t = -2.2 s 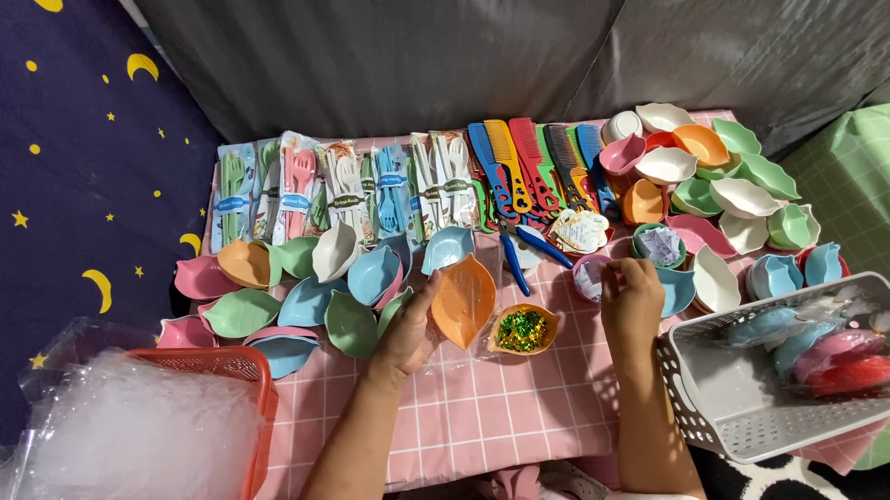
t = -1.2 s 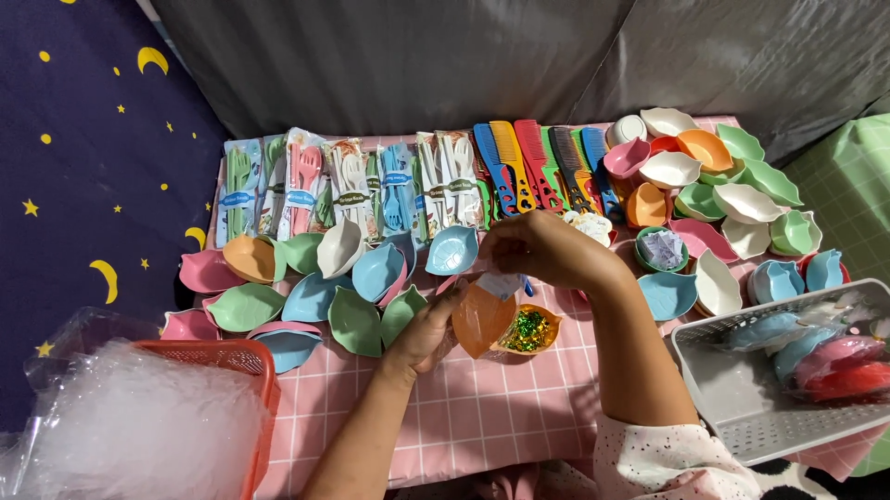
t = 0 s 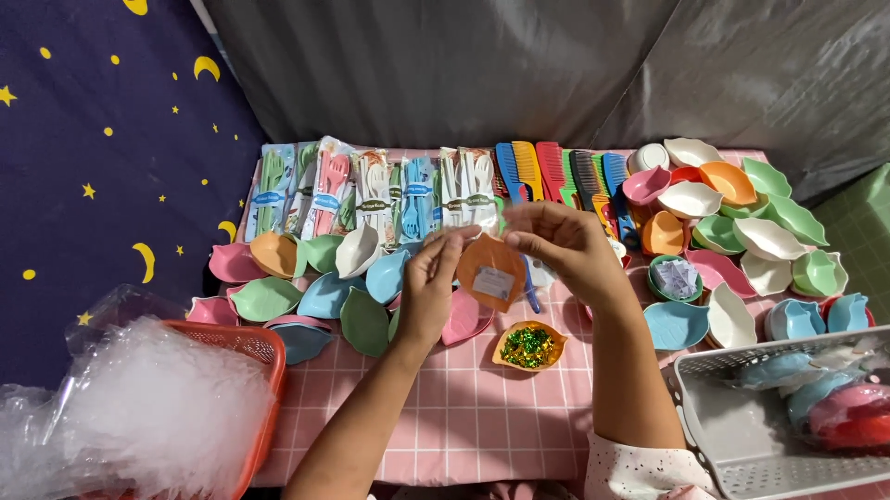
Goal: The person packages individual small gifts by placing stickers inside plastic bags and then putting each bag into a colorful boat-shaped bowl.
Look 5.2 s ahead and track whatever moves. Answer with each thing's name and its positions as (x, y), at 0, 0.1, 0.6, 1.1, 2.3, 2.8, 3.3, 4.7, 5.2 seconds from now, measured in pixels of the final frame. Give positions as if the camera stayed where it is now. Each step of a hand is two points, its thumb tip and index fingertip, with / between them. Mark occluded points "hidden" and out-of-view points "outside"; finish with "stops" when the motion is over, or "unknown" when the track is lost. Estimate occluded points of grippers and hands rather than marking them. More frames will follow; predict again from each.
orange leaf-shaped bowl in clear plastic bag: (491, 272) (495, 264) (506, 236) (481, 248) (500, 291) (510, 300) (520, 294) (526, 275) (529, 273)
small white paper label: (492, 282) (489, 272) (493, 251) (465, 266) (483, 302) (497, 311) (511, 305) (518, 287) (520, 283)
left hand: (460, 238)/(481, 228) (468, 228)/(489, 219) (484, 203)/(494, 192) (471, 209)/(482, 212) (513, 258)/(517, 242) (504, 253)/(513, 250) (508, 257)/(510, 240) (499, 247)/(499, 237) (505, 250)/(497, 239)
right hand: (504, 238)/(498, 218) (515, 225)/(514, 216) (536, 188)/(529, 180) (537, 198)/(530, 179) (518, 243)/(496, 239) (521, 254)/(511, 254) (524, 250)/(507, 248) (516, 244)/(504, 238) (521, 237)/(514, 204)

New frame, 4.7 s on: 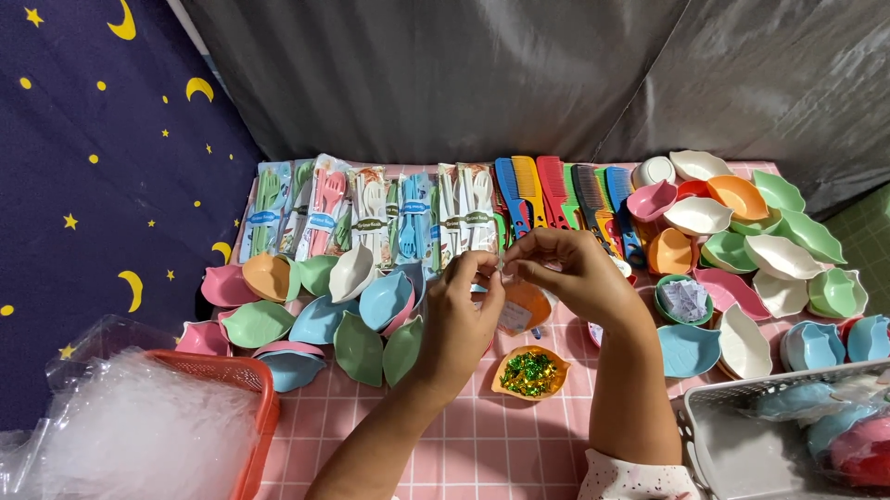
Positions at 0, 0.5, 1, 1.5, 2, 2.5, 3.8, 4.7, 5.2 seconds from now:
orange leaf-shaped bowl in clear plastic bag: (523, 304) (527, 302) (520, 305) (496, 306) stops
small white paper label: (515, 317) (517, 313) (512, 315) (485, 323) (497, 317) (493, 324) hidden hidden (490, 316)
left hand: (494, 275)/(495, 265) (501, 278)/(492, 267) (491, 271)/(489, 264) (476, 259)/(474, 259) (487, 270)/(483, 258) (488, 270)/(482, 257) (476, 269)/(476, 258) (478, 265)/(474, 263) (481, 263)/(478, 260)
right hand: (513, 271)/(499, 265) (517, 263)/(510, 230) (506, 263)/(509, 222) (491, 268)/(483, 260) stops

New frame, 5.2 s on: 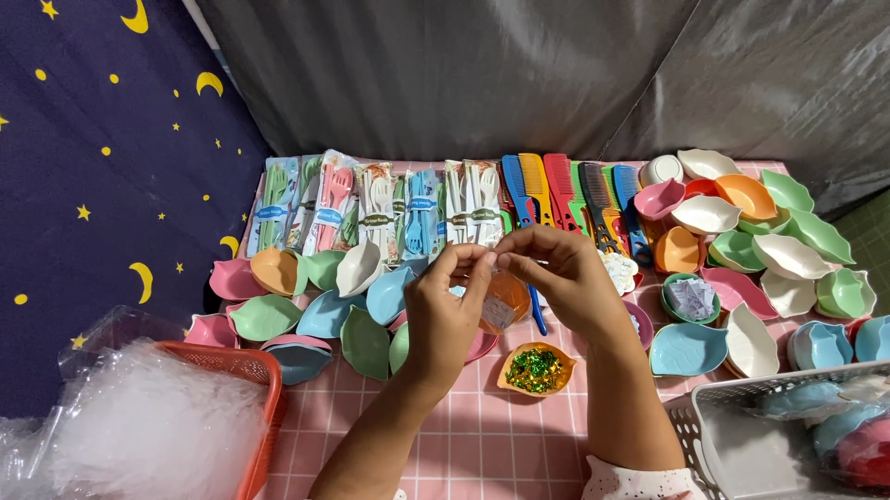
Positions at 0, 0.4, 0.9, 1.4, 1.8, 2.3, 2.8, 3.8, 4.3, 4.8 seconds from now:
orange leaf-shaped bowl in clear plastic bag: (506, 299) (506, 300) (506, 322) (485, 337) (494, 281) (510, 306) (499, 311) (481, 331) (512, 342) (515, 348)
small white paper label: (498, 311) (498, 310) (508, 335) (478, 351) (501, 300) (519, 324) (512, 327) (490, 342) (516, 349) hidden
green metallic twist tie: hidden hidden hidden hidden hidden hidden hidden hidden (527, 341) (504, 319)
left hand: (490, 258)/(487, 255) (488, 259)/(485, 256) (500, 277)/(509, 253) (511, 283)/(532, 284) (478, 233)/(492, 236) (497, 247)/(503, 252) (467, 260)/(479, 271) (456, 286)/(470, 296) (494, 303)/(499, 324) (502, 312)/(507, 324)
right hand: (500, 258)/(490, 252) (499, 260)/(489, 248) (509, 268)/(502, 265) (508, 277)/(503, 277) (490, 300)/(518, 207) (496, 339)/(537, 257) (491, 360)/(532, 280) (533, 356)/(535, 347) (545, 341)/(542, 337) (507, 323)/(506, 316)

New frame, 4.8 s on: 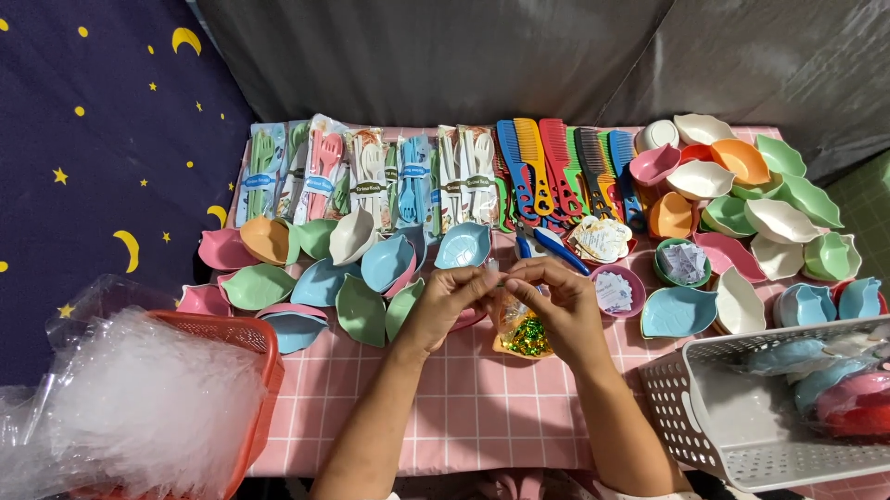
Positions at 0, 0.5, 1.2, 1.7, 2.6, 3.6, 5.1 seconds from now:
orange leaf-shaped bowl in clear plastic bag: (512, 311) (508, 318) (505, 313) (504, 322) (512, 301) (517, 336) (498, 306)
green metallic twist tie: (501, 282) (501, 281) (506, 287) (505, 294) (512, 285) (514, 296) (481, 278)
left hand: (498, 276)/(503, 288) (501, 284)/(502, 276) (504, 287)/(505, 272) (500, 288)/(496, 270) (511, 292)/(511, 277) (527, 305)/(527, 296) (478, 269)/(487, 263)
right hand: (503, 286)/(502, 279) (509, 281)/(505, 279) (508, 291)/(506, 281) (508, 297)/(508, 292) (520, 286)/(514, 279) (518, 285)/(515, 290) (472, 327)/(493, 285)

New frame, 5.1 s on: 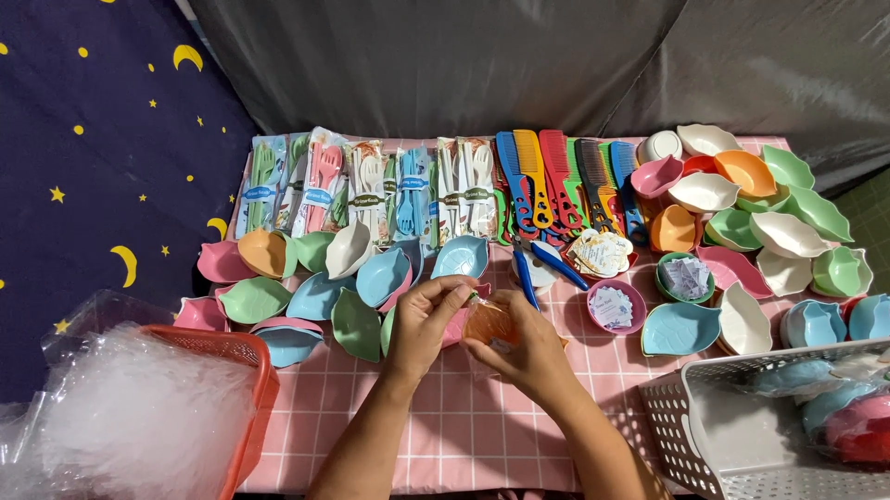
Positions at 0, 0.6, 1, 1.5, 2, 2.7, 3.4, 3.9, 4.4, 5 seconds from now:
small white paper label: hidden (502, 342) (495, 344) (486, 347) (477, 350) hidden hidden hidden hidden (505, 334)
green metallic twist tie: (474, 296) (473, 297) (491, 303) (494, 303) (500, 298) (504, 306) (506, 308) hidden hidden hidden
left hand: (471, 287)/(481, 281) (469, 289)/(467, 282) (486, 296)/(488, 292) (486, 294)/(497, 291) (504, 307)/(503, 294) (506, 318)/(512, 305) (508, 314)/(511, 309) (480, 300)/(478, 294) (480, 295)/(481, 301) (480, 296)/(481, 301)
right hand: (465, 345)/(487, 302) (474, 341)/(490, 304) (489, 309)/(494, 306) (495, 304)/(499, 296) (511, 294)/(498, 294) (507, 300)/(504, 299) (514, 304)/(509, 303) (486, 323)/(505, 298) (475, 316)/(491, 297) (483, 311)/(490, 291)

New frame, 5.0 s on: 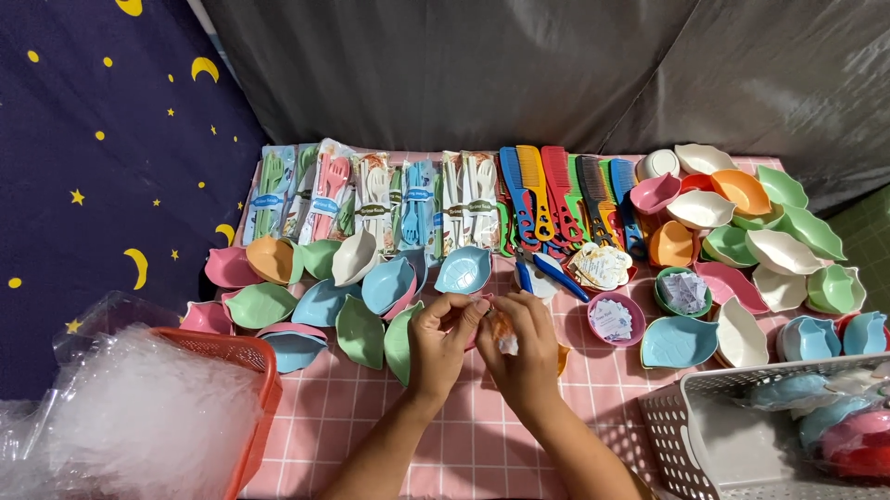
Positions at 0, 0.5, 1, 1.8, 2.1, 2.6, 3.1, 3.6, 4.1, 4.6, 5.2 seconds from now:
orange leaf-shaped bowl in clear plastic bag: (501, 331) (499, 342) (492, 336) (461, 300) (466, 298) (472, 302) (472, 298) (471, 300) (491, 300) (585, 361) (819, 427)
small white paper label: (508, 343) (501, 344) (495, 344) (481, 312) (485, 306) (489, 310) (490, 305) (487, 306) (510, 307) (602, 380) hidden
left hand: (484, 305)/(485, 310) (489, 309)/(496, 302) (491, 303)/(490, 300) (418, 274)/(424, 276) (417, 275)/(417, 284) (430, 274)/(423, 284) (427, 268)/(420, 281) (426, 268)/(418, 282) (449, 269)/(444, 279) (540, 312)/(535, 315) (826, 410)/(816, 404)
right hand: (486, 320)/(494, 300) (498, 314)/(499, 320) (504, 310)/(492, 303) (511, 314)/(499, 300) (478, 323)/(500, 285) (486, 326)/(503, 292) (469, 347)/(497, 284) (492, 326)/(496, 291) (510, 322)/(531, 300) (602, 404)/(633, 371) (784, 467)/(888, 389)

